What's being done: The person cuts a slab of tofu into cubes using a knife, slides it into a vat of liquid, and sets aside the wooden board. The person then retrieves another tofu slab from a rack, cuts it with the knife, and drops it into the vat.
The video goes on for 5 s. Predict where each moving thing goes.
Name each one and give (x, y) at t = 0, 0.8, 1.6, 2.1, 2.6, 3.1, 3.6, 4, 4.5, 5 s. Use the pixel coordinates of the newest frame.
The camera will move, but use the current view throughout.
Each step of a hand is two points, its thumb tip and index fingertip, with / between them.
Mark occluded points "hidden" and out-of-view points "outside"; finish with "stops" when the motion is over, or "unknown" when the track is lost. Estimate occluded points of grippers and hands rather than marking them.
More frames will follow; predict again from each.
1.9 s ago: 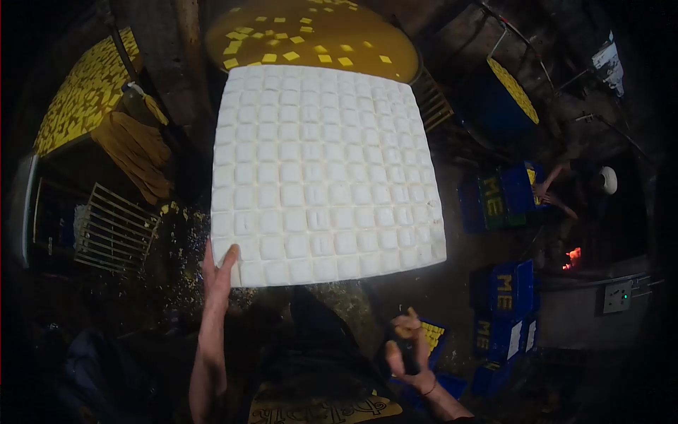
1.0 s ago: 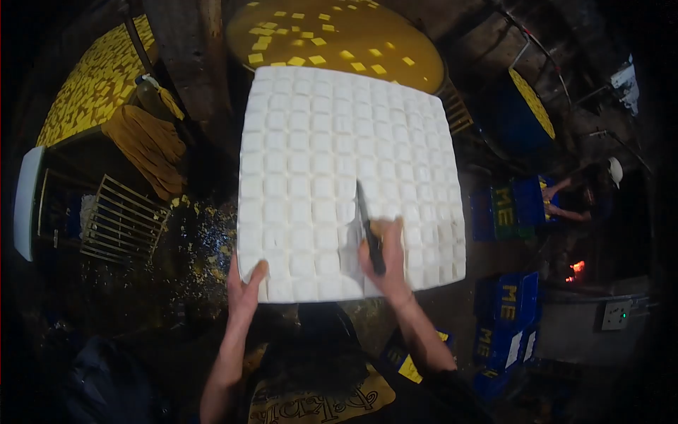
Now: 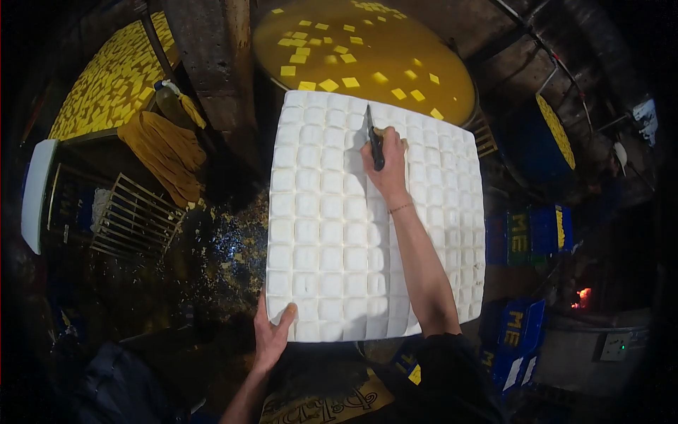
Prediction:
black-handled knife: (373, 138) (391, 252) (346, 321) (351, 215) (320, 166) (336, 396) (296, 112) (286, 278) (347, 389) (406, 366)
left hand: (292, 307)/(274, 284) (277, 311)/(259, 283) (275, 316)/(261, 286) (224, 296)/(242, 283) (244, 309)/(231, 286) (276, 336)/(257, 297) (260, 308)/(260, 283) (264, 330)/(261, 302) (292, 342)/(261, 307) (363, 383)/(350, 374)
right hand: (367, 146)/(375, 136) (386, 268)/(397, 249) (344, 335)/(352, 319) (346, 229)/(356, 209) (315, 174)/(322, 163) (328, 408)/(344, 392) (292, 117)/(299, 106) (281, 289)/(289, 275) (346, 405)/(357, 392) (424, 373)/(408, 368)

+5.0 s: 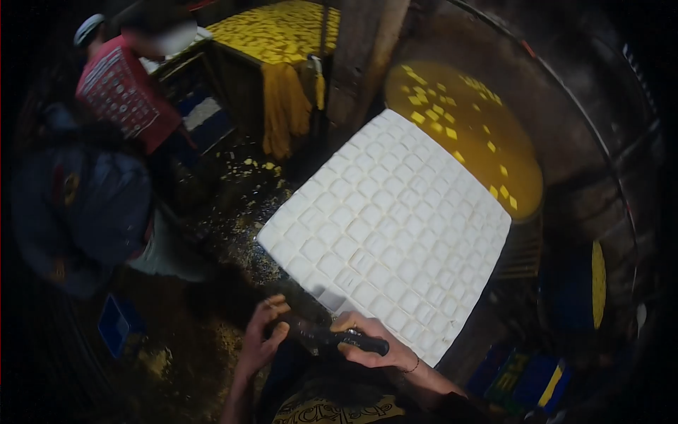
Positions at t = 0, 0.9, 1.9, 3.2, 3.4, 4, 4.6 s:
black-handled knife: (335, 337) (381, 386) (426, 410) (350, 295) (422, 349) (444, 306) (443, 361)
left hand: (288, 327)/(286, 309) (352, 387)/(345, 379) (412, 405)/(405, 400) (398, 391)/(373, 388) (435, 373)/(406, 366) (359, 416)/(354, 397) (401, 396)/(381, 396)
right hand: (343, 351)/(335, 331) (395, 404)/(379, 392) outside/(430, 419) (351, 304)/(347, 293) (426, 358)/(423, 347) (451, 316)/(449, 303) (432, 364)/(437, 362)

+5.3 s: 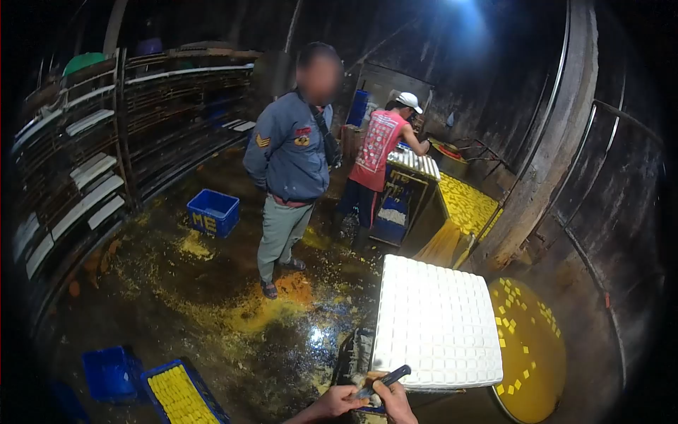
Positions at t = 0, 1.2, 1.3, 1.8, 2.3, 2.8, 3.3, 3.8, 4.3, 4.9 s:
black-handled knife: (375, 386) (429, 364) (431, 364) (431, 366) (432, 366) (450, 354) (383, 356) (395, 360) (419, 350) (392, 368)
left hand: (364, 397)/(360, 394) (391, 369)/(372, 349) (393, 369)/(379, 348) (393, 371)/(382, 349) (394, 371)/(382, 349) (386, 366)/(375, 349) (371, 372)/(368, 370) (370, 370)/(371, 367) (296, 373)/(282, 371) (381, 372)/(376, 364)
right hand: (373, 380)/(370, 382) (425, 373)/(432, 372) (426, 371)/(432, 374) (426, 372)/(432, 377) (428, 372)/(432, 371) (456, 338)/(442, 349) (386, 341)/(377, 343) (406, 354)/(399, 356) (421, 345)/(418, 343) (394, 363)/(392, 365)

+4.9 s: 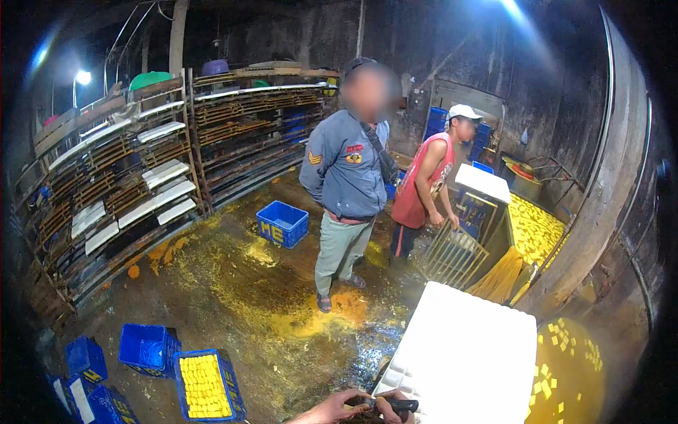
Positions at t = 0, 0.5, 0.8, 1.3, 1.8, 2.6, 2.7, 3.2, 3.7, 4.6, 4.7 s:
black-handled knife: (379, 404) (384, 405) (386, 399) (388, 402) (394, 403) (391, 399) (390, 399) (388, 400) (385, 401) (360, 396) (365, 393)
left hand: (368, 405)/(369, 395) (363, 407)/(364, 404) (369, 400)/(373, 400) (369, 402)/(374, 401) (373, 405)/(375, 396) (379, 400)/(376, 395) (378, 399)/(374, 393) (367, 401)/(368, 397) (363, 397)/(366, 393) (259, 359)/(278, 359) (258, 377)/(262, 377)
right hand: (379, 400)/(377, 401) (391, 405)/(385, 405) (387, 403)/(385, 405) (381, 399)/(379, 397) (384, 404)/(381, 395) (387, 393)/(384, 396) (388, 391)/(385, 396) (386, 397)/(382, 395) (373, 402)/(372, 391) (363, 401)/(362, 393) (365, 400)/(366, 397)

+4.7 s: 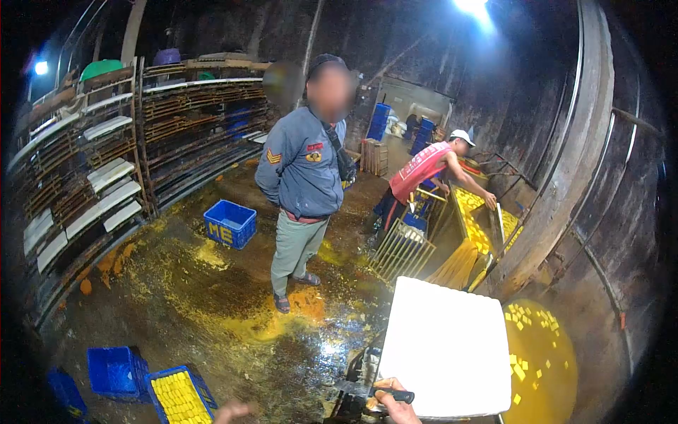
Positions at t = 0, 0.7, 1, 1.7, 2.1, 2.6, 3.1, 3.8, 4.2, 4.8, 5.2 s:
black-handled knife: (374, 391) (351, 404) (343, 404) (341, 403) (419, 334) (433, 285) (428, 286) (418, 415) (453, 345) (441, 320) outside
left hand: (250, 395)/(251, 393) (335, 404)/(339, 392) (328, 401)/(329, 399) (331, 397)/(326, 394) (371, 352)/(360, 337) (395, 384)/(388, 357) (403, 385)/(395, 357) (401, 407)/(403, 374) (413, 410)/(417, 377) (414, 409)/(416, 377) (419, 410)/(416, 378)
right hand: (377, 398)/(375, 394) (351, 403)/(350, 399) (347, 404)/(345, 399) (345, 408)/(345, 396) (415, 342)/(418, 335) (429, 288)/(434, 283) (424, 289)/(429, 284) outside/(424, 414) (451, 354)/(456, 347) (436, 326)/(442, 319) outside

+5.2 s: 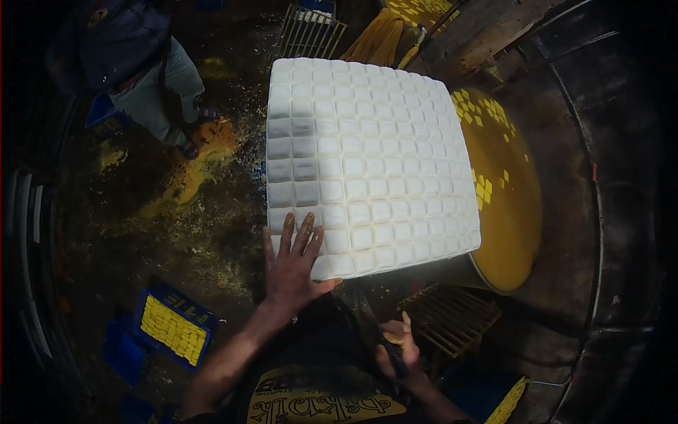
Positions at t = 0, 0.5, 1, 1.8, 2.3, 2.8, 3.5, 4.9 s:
black-handled knife: (386, 341) (358, 83) (386, 272) (379, 97) (424, 326) (401, 89) (447, 320) (466, 160)
left hand: (339, 284)/(320, 233) (351, 281)/(349, 228) (359, 282)/(349, 228) (376, 278)/(371, 227) (389, 278)/(371, 226) (399, 272)/(394, 222) (408, 273)/(397, 223) (432, 269)/(431, 221)
right hand: (378, 348)/(390, 328) (353, 88)/(360, 77) (382, 290)/(393, 273) (374, 103)/(382, 95) (417, 338)/(426, 319) (398, 94)/(403, 84) (442, 332)/(451, 318) (465, 172)/(467, 163)

